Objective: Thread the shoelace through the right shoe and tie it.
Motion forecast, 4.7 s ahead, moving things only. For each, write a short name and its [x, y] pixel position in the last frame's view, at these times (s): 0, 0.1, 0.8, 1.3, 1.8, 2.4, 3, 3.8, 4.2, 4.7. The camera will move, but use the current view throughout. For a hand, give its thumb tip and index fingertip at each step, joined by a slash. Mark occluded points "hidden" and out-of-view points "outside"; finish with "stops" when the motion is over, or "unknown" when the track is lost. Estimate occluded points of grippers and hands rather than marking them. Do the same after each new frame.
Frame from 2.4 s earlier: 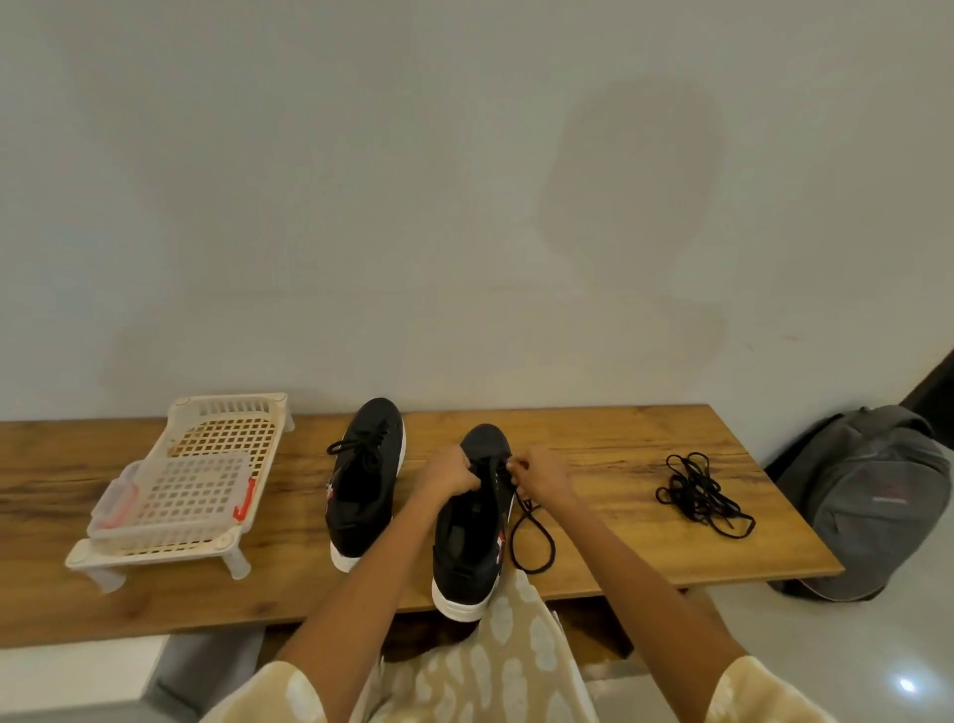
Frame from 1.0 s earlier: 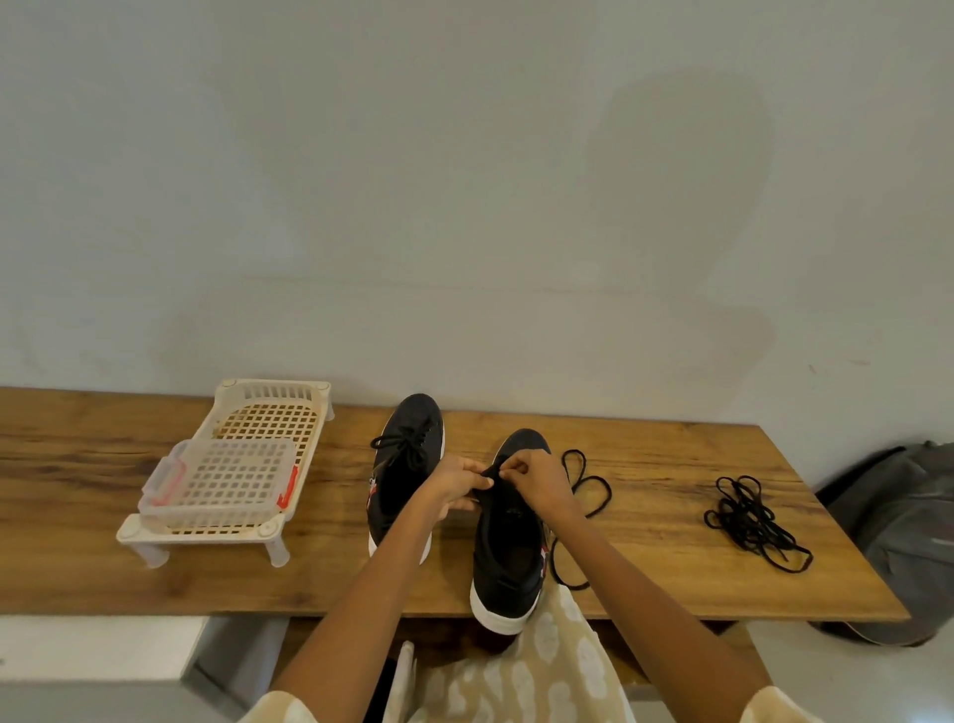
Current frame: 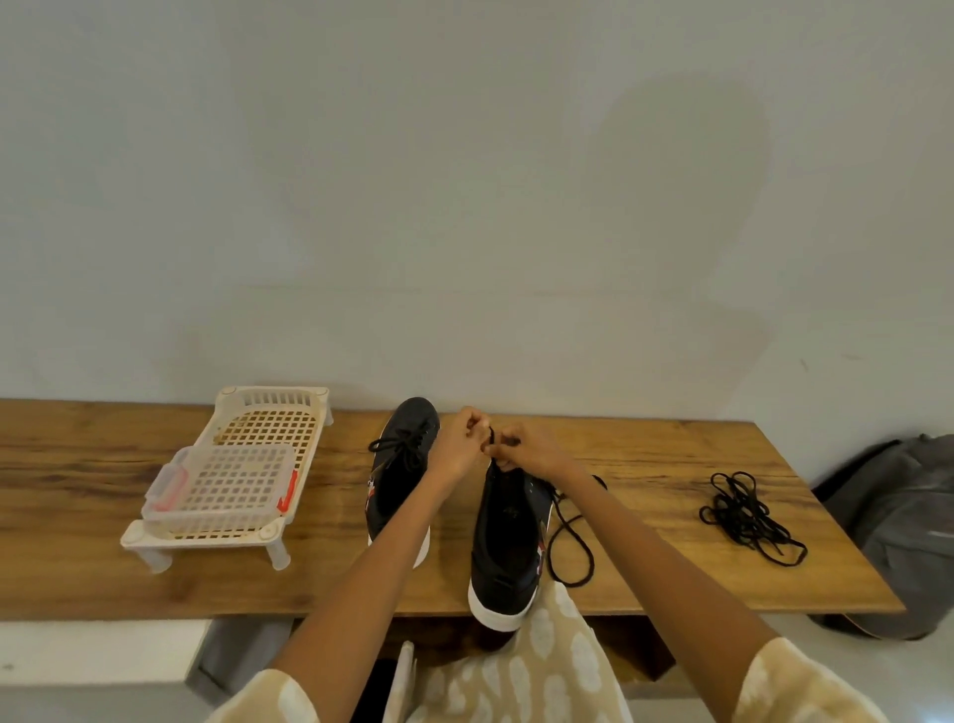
black shoelace: [540, 495] [535, 483] [507, 475] [521, 481] [536, 498] [544, 496] [542, 487] [551, 467] [558, 474] [554, 503]
left hand: [483, 421]/[487, 427] [474, 404]/[481, 404] [432, 359]/[448, 362] [483, 428]/[489, 450] [514, 470]/[518, 466] [528, 493]/[530, 508] [529, 488]/[528, 479] [547, 413]/[544, 425] [561, 369]/[562, 371] [518, 508]/[503, 485]
right hand: [485, 449]/[491, 459] [487, 413]/[490, 427] [522, 369]/[515, 372] [502, 437]/[502, 435] [529, 512]/[529, 498] [545, 516]/[537, 497] [547, 490]/[535, 495] [615, 393]/[605, 394] [558, 428]/[559, 444] [557, 485]/[566, 505]

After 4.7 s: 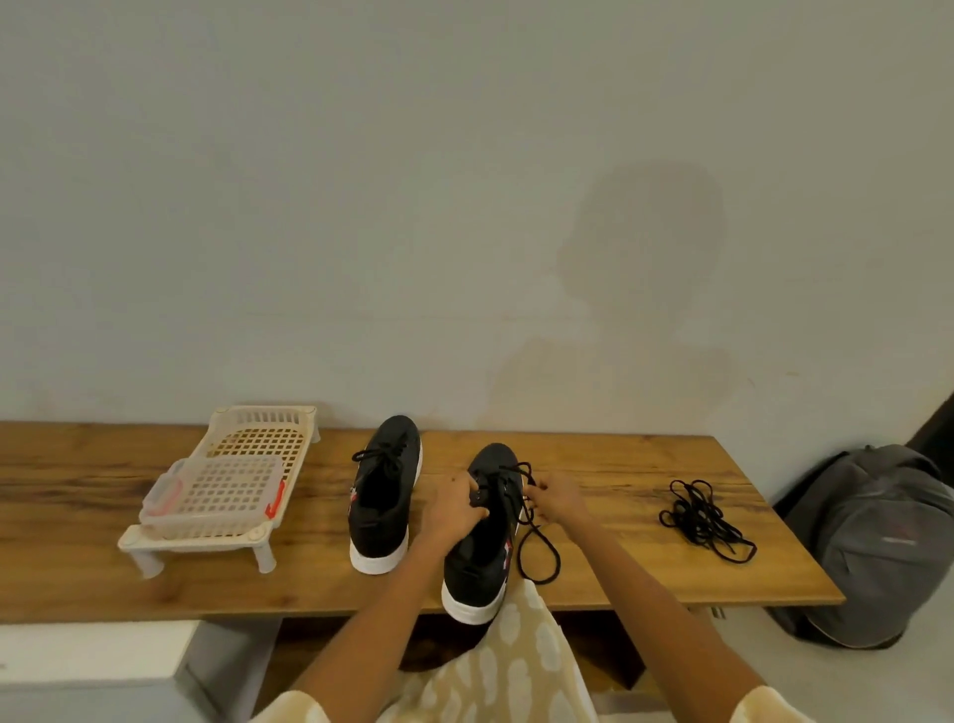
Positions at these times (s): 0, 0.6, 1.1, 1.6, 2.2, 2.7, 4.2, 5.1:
black shoelace: [522, 505] [491, 495] [481, 494] [480, 488] [465, 460] [471, 486] [501, 495] [476, 493]
left hand: [488, 510]/[475, 490] [462, 494]/[462, 495] [462, 498]/[464, 492] [452, 480]/[457, 483] [464, 464]/[470, 477] [421, 465]/[421, 454] [480, 474]/[469, 480] [473, 473]/[468, 479]
right hand: [525, 489]/[532, 506] [480, 487]/[476, 484] [480, 486]/[487, 481] [467, 476]/[466, 472] [463, 314]/[458, 321] [466, 423]/[463, 434] [514, 462]/[508, 456] [482, 477]/[476, 479]

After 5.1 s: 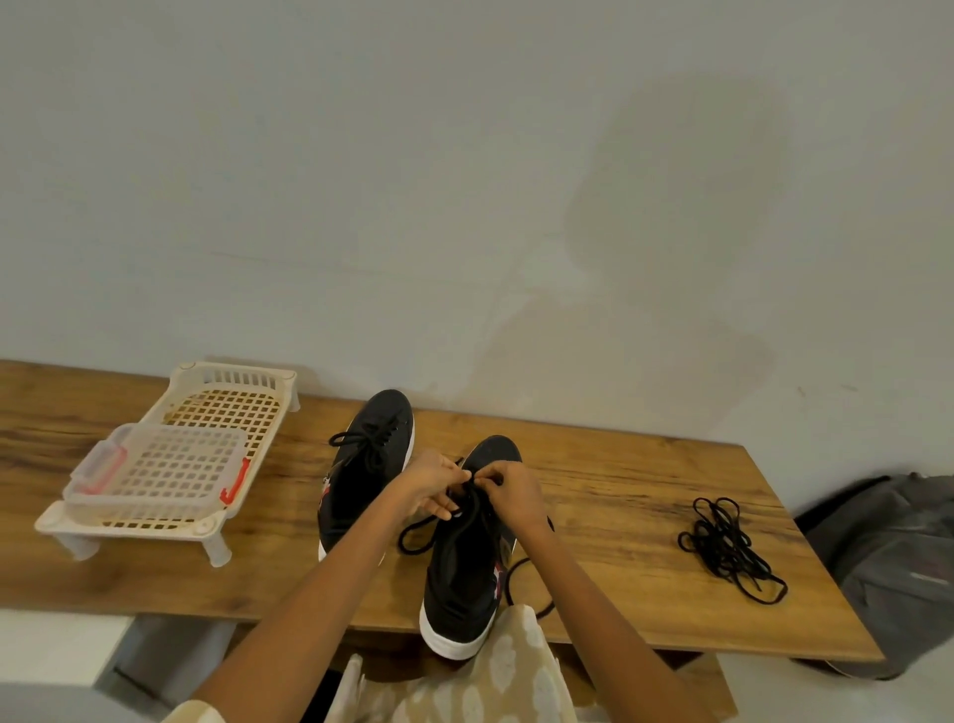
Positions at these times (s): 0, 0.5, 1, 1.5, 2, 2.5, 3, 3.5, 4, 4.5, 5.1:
black shoelace: [471, 495] [474, 487] [479, 477] [444, 469] [456, 494] [471, 489] [487, 494] [488, 493] [515, 469] [516, 465] [515, 502]
left hand: [469, 472]/[463, 477] [458, 444]/[458, 456] [493, 433]/[496, 429] [395, 355]/[413, 364] [484, 420]/[483, 449] [483, 463]/[488, 461] [491, 495]/[493, 504] [500, 490]/[500, 499] [517, 468]/[521, 465] [540, 352]/[542, 354] [476, 469]/[473, 477]
right hand: [480, 477]/[472, 477] [486, 465]/[486, 451] [538, 275]/[525, 279] [530, 334]/[519, 342] [474, 437]/[480, 465] [484, 491]/[508, 507] [516, 492]/[512, 506] [514, 490]/[507, 507] [566, 407]/[552, 415] [555, 434]/[541, 419] [572, 455]/[568, 466]

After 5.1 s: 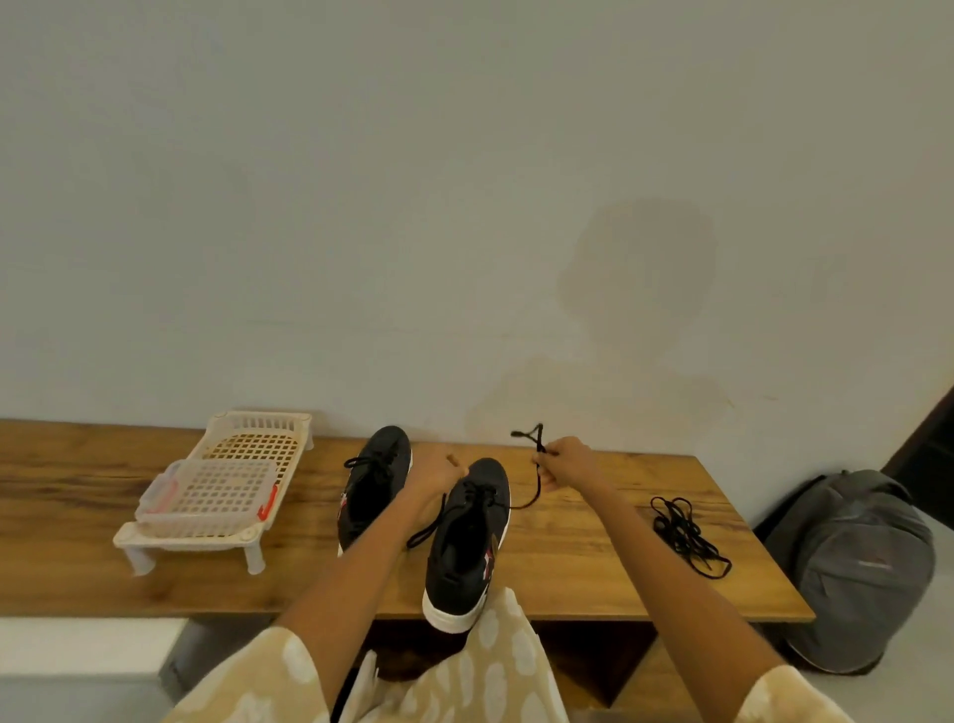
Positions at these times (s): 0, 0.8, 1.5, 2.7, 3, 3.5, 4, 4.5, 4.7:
black shoelace: [496, 498] [478, 500] [477, 498] [475, 496] [454, 508] [454, 508] [460, 503] [454, 485] [457, 471]
left hand: [464, 473]/[461, 478] [468, 498]/[459, 506] [472, 522]/[457, 521] [478, 498]/[462, 499] [452, 494]/[448, 506] [449, 495]/[451, 502] [450, 497]/[458, 498] [446, 439]/[450, 441] [451, 462]/[461, 448]
right hand: [538, 456]/[535, 466] [491, 477]/[484, 469] [493, 486]/[483, 489] [491, 487]/[484, 491] [468, 497]/[465, 502] [468, 494]/[461, 502] [471, 497]/[465, 496] [450, 453]/[457, 467] [457, 360]/[455, 365]

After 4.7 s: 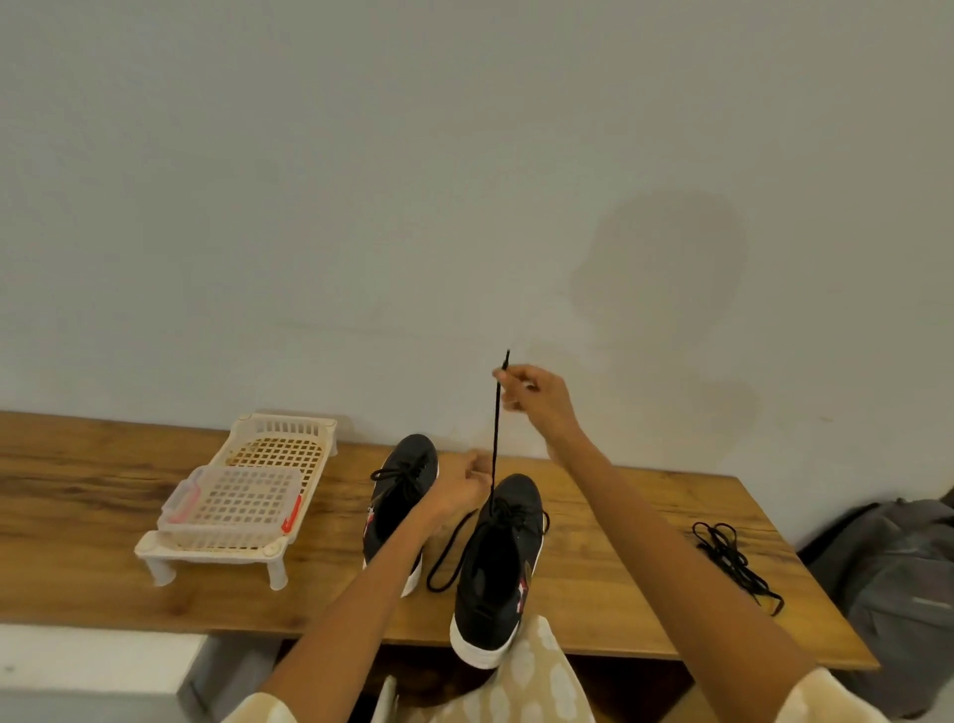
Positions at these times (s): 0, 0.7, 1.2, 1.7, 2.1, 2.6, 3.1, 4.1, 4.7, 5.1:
black shoelace: [493, 492] [474, 508] [483, 517] [515, 528] [522, 533] [522, 533] [524, 531] [551, 507] [524, 515] [531, 533]
left hand: [485, 481]/[494, 465] [454, 473]/[459, 456] [491, 483]/[494, 489] [510, 537]/[511, 547] [515, 540]/[518, 552] [518, 537]/[522, 540] [522, 537]/[524, 539] [542, 526]/[537, 532] [548, 455]/[554, 450] [500, 525]/[495, 522]
right hand: [499, 374]/[496, 379] [519, 424]/[514, 429] [498, 517]/[505, 504] [531, 553]/[523, 553] [529, 552]/[522, 551] [531, 548]/[522, 546] [532, 549]/[521, 548] [607, 439]/[595, 436] [549, 485]/[541, 495] [572, 541]/[568, 549]

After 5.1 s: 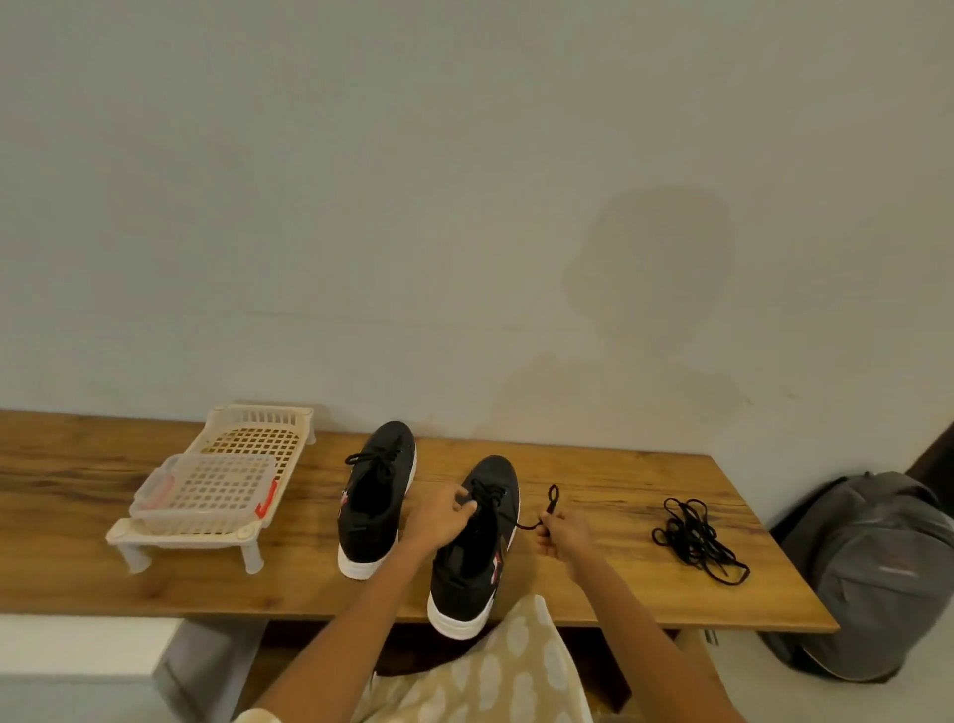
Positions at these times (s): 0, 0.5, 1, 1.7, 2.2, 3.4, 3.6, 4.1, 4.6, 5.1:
black shoelace: [504, 511] [488, 499] [482, 496] [475, 504] stops
left hand: [472, 503]/[468, 501] [472, 488]/[479, 485] [460, 490]/[463, 496] [460, 509]/[460, 494] [457, 503]/[461, 501] [451, 499]/[455, 507] [456, 508]/[451, 506] [453, 507]/[451, 515] stops
right hand: [543, 518]/[539, 525] [520, 507]/[515, 497] [501, 496]/[499, 493] [499, 493]/[500, 500] [500, 495]/[499, 495] [500, 502]/[497, 508] [498, 511]/[503, 512] [489, 517]/[484, 515] [495, 521]/[488, 511] [486, 518]/[482, 516]

